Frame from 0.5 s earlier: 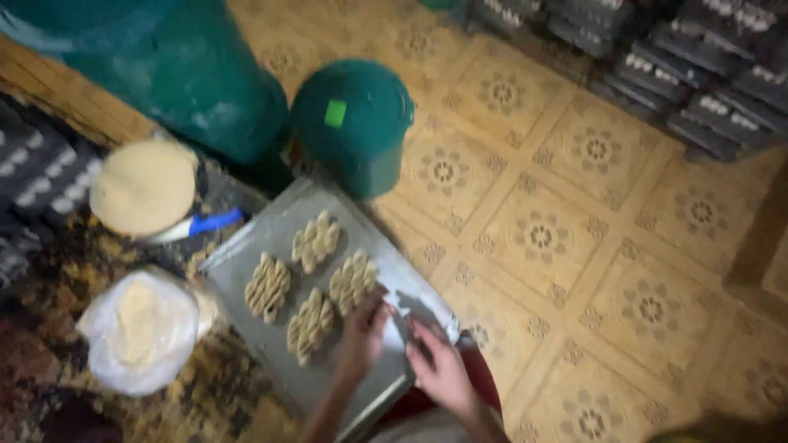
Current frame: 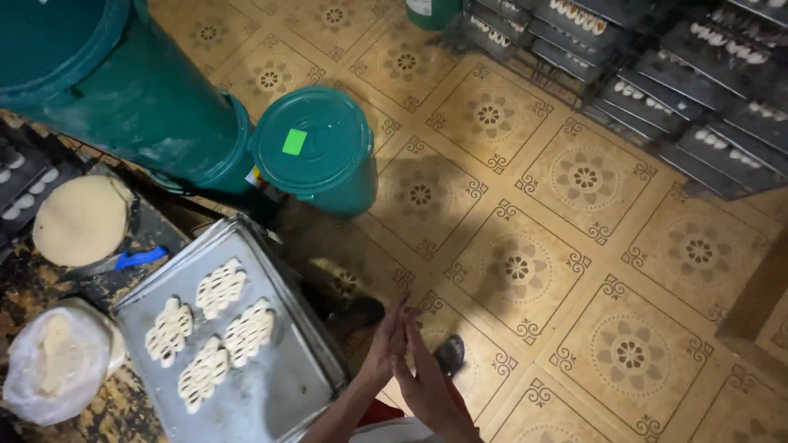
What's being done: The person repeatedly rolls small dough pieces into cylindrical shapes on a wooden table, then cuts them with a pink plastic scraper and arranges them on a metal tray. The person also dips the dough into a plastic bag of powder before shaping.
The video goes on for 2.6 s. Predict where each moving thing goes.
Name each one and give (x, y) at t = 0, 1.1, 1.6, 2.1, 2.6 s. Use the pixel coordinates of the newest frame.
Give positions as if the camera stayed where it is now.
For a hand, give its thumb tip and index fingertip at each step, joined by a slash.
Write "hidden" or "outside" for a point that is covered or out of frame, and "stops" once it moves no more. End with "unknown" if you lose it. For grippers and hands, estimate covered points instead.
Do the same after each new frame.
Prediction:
left hand: (403, 314)/(410, 291) (227, 442)/(232, 413) outside outside outside
right hand: (391, 354)/(406, 317) outside/(206, 420) outside unknown

